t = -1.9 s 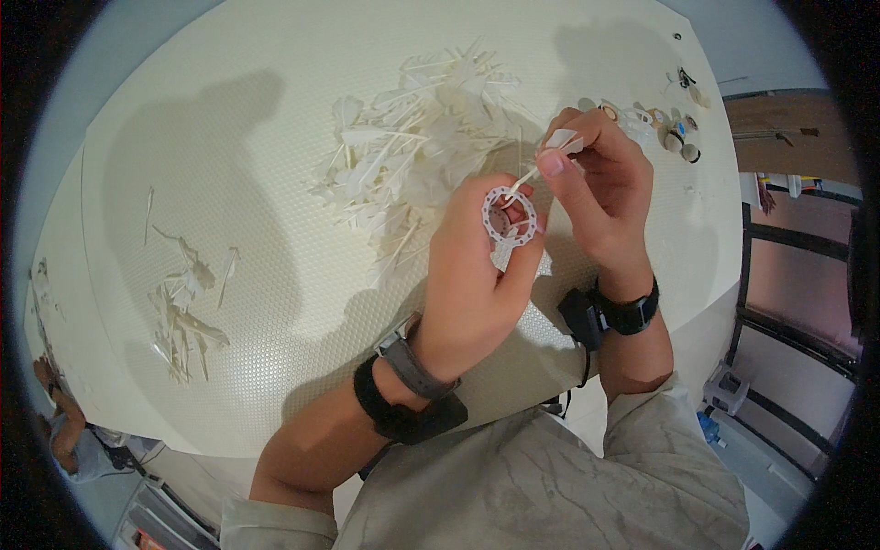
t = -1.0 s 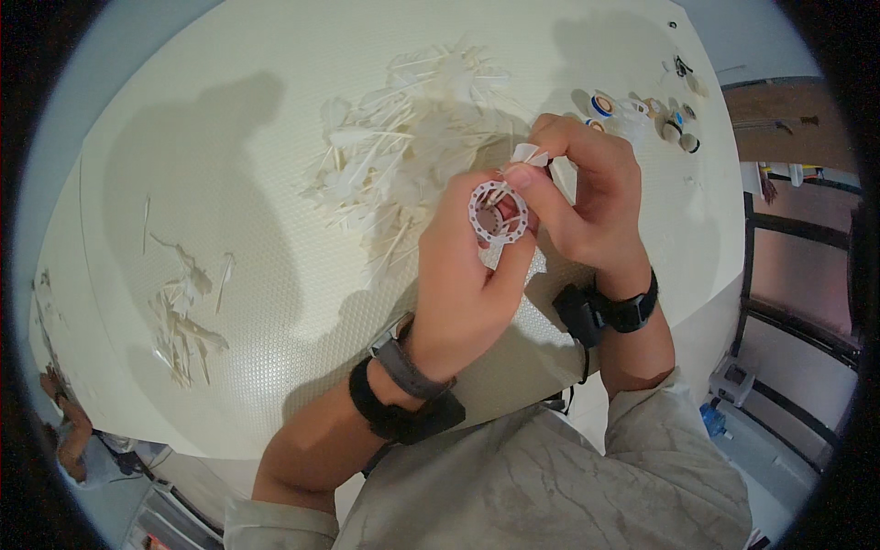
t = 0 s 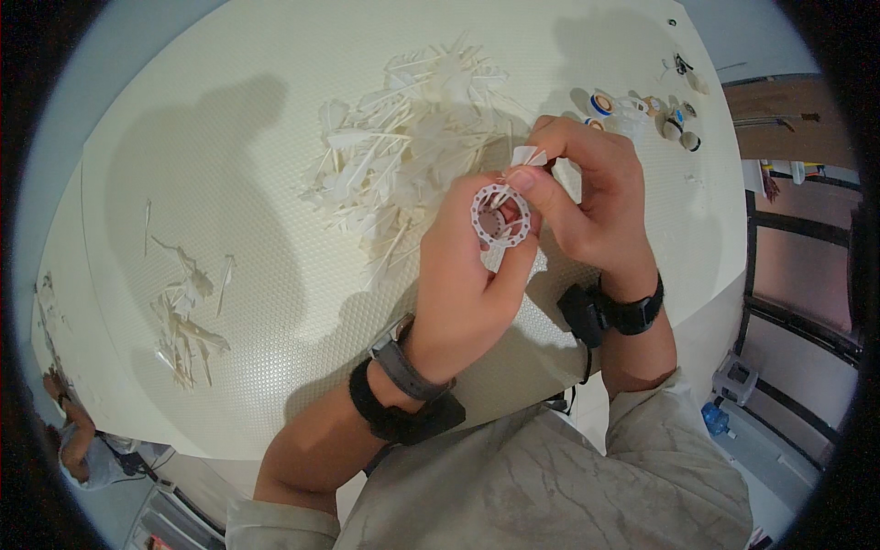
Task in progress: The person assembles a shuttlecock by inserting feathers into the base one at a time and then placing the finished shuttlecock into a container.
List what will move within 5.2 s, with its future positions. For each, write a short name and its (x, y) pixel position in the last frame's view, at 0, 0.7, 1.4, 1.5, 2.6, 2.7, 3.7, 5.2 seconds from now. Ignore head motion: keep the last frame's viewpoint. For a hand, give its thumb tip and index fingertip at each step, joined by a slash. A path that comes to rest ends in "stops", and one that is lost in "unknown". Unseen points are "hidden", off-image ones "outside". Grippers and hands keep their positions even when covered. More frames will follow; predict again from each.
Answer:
white plastic shuttlecock base: (500, 216) (499, 218) (500, 221) (501, 220) (524, 246) (523, 247) (529, 235) (538, 245)
white feather: (521, 166) (517, 170) (521, 168) (525, 165) (569, 218) (569, 218) (578, 204) (578, 211)
left hand: (523, 227)/(514, 192) (520, 229)/(514, 193) (523, 234)/(512, 195) (521, 231)/(503, 180) (522, 246)/(501, 150) (523, 246)/(501, 150) (523, 245)/(513, 197) (520, 246)/(530, 190)
right hand: (510, 172)/(534, 176) (509, 178)/(532, 178) (508, 179)/(534, 183) (510, 179)/(532, 179) (535, 230)/(532, 214) (536, 230)/(533, 214) (538, 218)/(537, 201) (547, 236)/(540, 218)

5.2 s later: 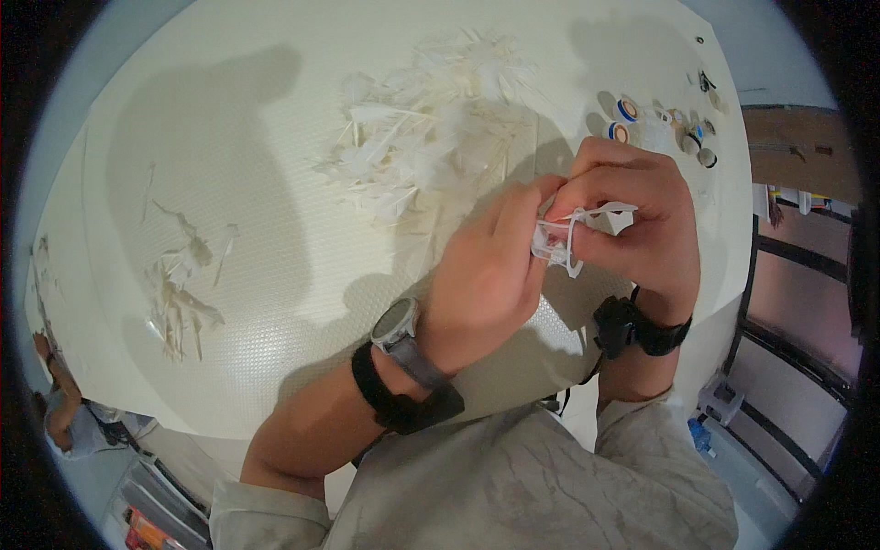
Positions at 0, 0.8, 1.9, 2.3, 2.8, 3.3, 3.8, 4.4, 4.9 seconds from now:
white plastic shuttlecock base: (554, 242) (597, 314) (519, 230) (479, 194) (466, 194) (456, 188) (461, 193) (528, 217) (534, 224)
white feather: (600, 212) (637, 273) (510, 181) (457, 144) (440, 143) (424, 141) (437, 141) (539, 159) (542, 169)
white feather: hidden hidden (541, 112) (558, 109) (541, 133) (537, 132) (518, 135) (604, 106) (625, 152)
left hand: (535, 241)/(552, 186) (606, 341)/(594, 296) (558, 233)/(536, 220) (514, 185)/(514, 175) (511, 182)/(517, 186) (493, 180)/(494, 189) (507, 179)/(511, 194) (551, 230)/(547, 212) (555, 240)/(547, 217)
right hand: (566, 234)/(562, 215) (531, 128)/(532, 116) (553, 110)/(549, 96) (558, 118)/(534, 124) (530, 166)/(512, 164) (518, 156)/(514, 156) (540, 176)/(522, 146) (600, 127)/(594, 94) (604, 166)/(617, 131)

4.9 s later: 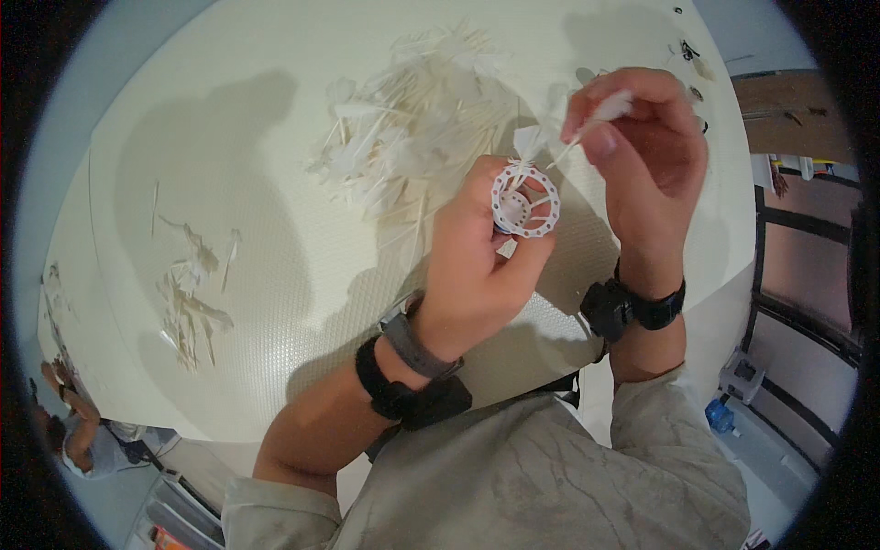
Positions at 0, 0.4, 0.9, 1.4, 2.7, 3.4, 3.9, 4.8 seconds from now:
white plastic shuttlecock base: (523, 203) (542, 235) stops
white feather: (525, 148) (557, 193) (556, 190) (554, 193) (592, 175) (592, 190) stops
white feather: (598, 118) (578, 165) (572, 160) (570, 173) (544, 170) (546, 191) stops
left hand: (546, 217)/(535, 195) (557, 243)/(555, 216) (557, 245)/(552, 229) (558, 246)/(550, 230) (555, 268)/(561, 229) (561, 256)/(578, 181) (556, 258)/(567, 225) (551, 259)/(559, 219)
right hand: (580, 135)/(587, 99) (579, 179)/(580, 149) (573, 171)/(572, 144) (577, 184)/(573, 156) (554, 177)/(555, 165) (553, 199)/(559, 181) (552, 213)/(557, 194) (549, 215)/(560, 191)

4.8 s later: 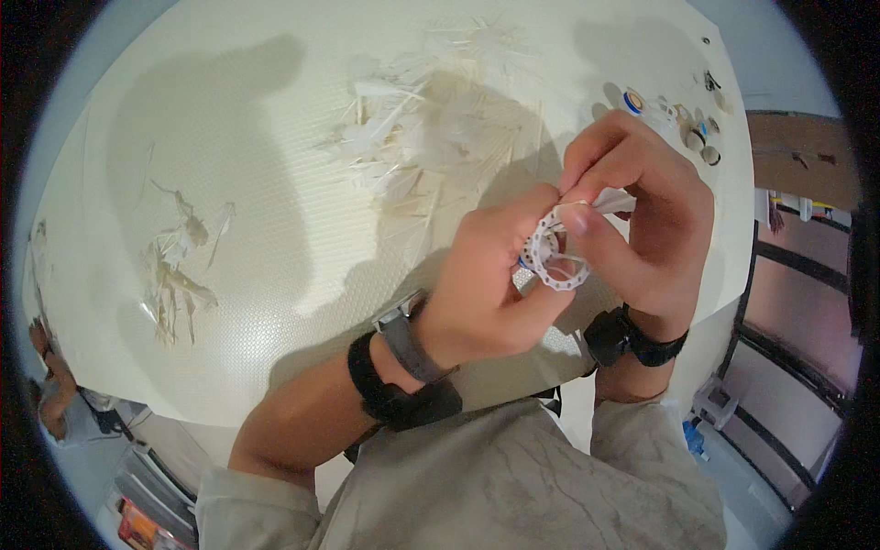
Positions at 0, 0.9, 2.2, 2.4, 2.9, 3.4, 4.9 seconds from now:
white plastic shuttlecock base: (551, 249) (590, 359) (455, 165) (474, 179) (514, 197) (527, 208) (527, 215)
white feather: hidden hidden (550, 100) (566, 114) (630, 124) (616, 130) (600, 144)
left hand: (561, 270)/(574, 230) (606, 346)/(593, 318) (508, 162)/(514, 168) (510, 174)/(508, 174) (529, 214)/(541, 173) (541, 240)/(549, 207) (534, 245)/(545, 169)
right hand: (573, 227)/(586, 204) (489, 182)/(484, 158) (539, 139)/(505, 143) (550, 127)/(539, 135) (623, 131)/(625, 97) (607, 137)/(616, 105) (595, 152)/(630, 116)

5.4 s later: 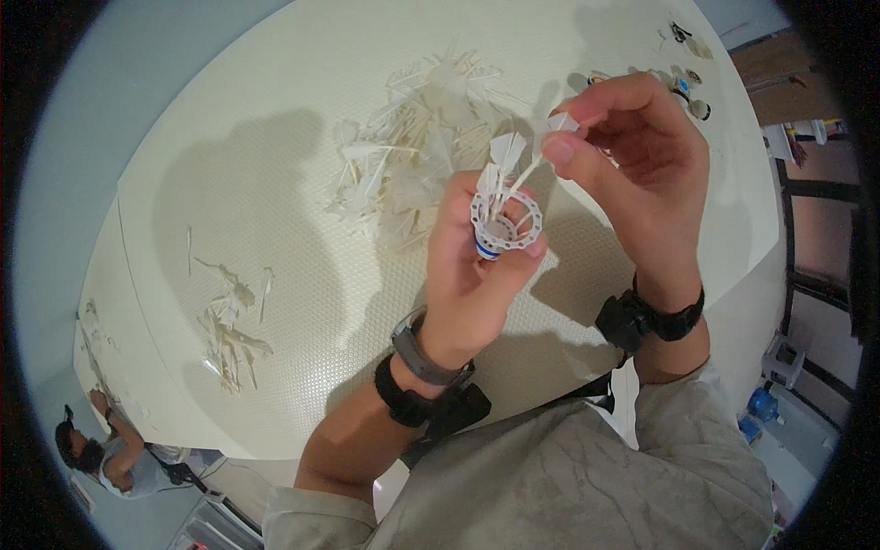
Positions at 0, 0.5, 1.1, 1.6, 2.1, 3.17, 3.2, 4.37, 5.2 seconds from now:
white plastic shuttlecock base: (503, 224) (507, 232) (511, 249) (507, 247) (591, 311) (473, 218) (470, 215) (500, 214) (514, 222)
white feather: (547, 143) (525, 164) (529, 191) (518, 193) hidden hidden hidden hidden hidden
white feather: hidden hidden hidden hidden hidden (508, 107) (510, 108) (536, 128) (530, 149)
left hand: (529, 242)/(514, 192) (544, 258)/(520, 202) (551, 258)/(527, 215) (549, 248)/(522, 209) (608, 340)/(594, 314) (527, 216)/(524, 214) (515, 205)/(514, 204) (530, 207)/(526, 199) (534, 222)/(529, 192)
right hand: (548, 154)/(566, 109) (526, 181)/(540, 141) (545, 203)/(556, 169) (530, 213)/(535, 174) (480, 183)/(471, 159) (513, 120)/(502, 115) (515, 119)/(501, 116) (528, 150)/(535, 109) (524, 167)/(531, 139)

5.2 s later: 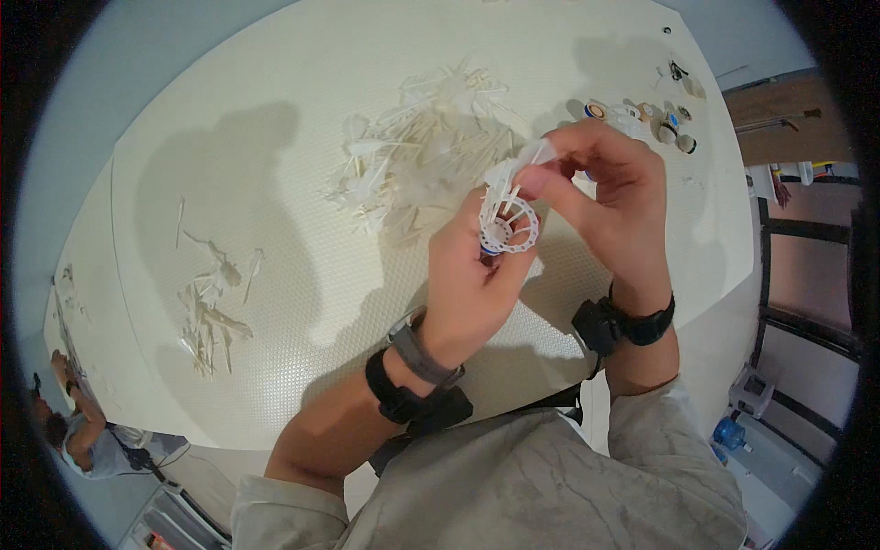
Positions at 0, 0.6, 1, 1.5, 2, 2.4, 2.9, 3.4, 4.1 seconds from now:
white plastic shuttlecock base: (505, 230) (508, 234) (506, 238) (506, 242) (502, 228) (570, 260) (542, 249) (507, 282) (489, 275)
white feather: (531, 162) (526, 178) (523, 184) (520, 196) hidden hidden hidden hidden hidden
left hand: (523, 232)/(521, 204) (530, 236)/(525, 212) (530, 241)/(526, 207) (530, 243)/(527, 211) (531, 232)/(532, 206) (582, 281)/(575, 251) (536, 277)/(519, 239) (516, 303)/(502, 258) (510, 295)/(492, 258)
right hand: (523, 178)/(532, 154) (533, 177)/(536, 166) (532, 186)/(537, 175) (526, 200)/(539, 196) (550, 195)/(554, 163) (565, 403)/(562, 389) (551, 353)/(557, 322) (572, 361)/(559, 340) (571, 374)/(566, 348)

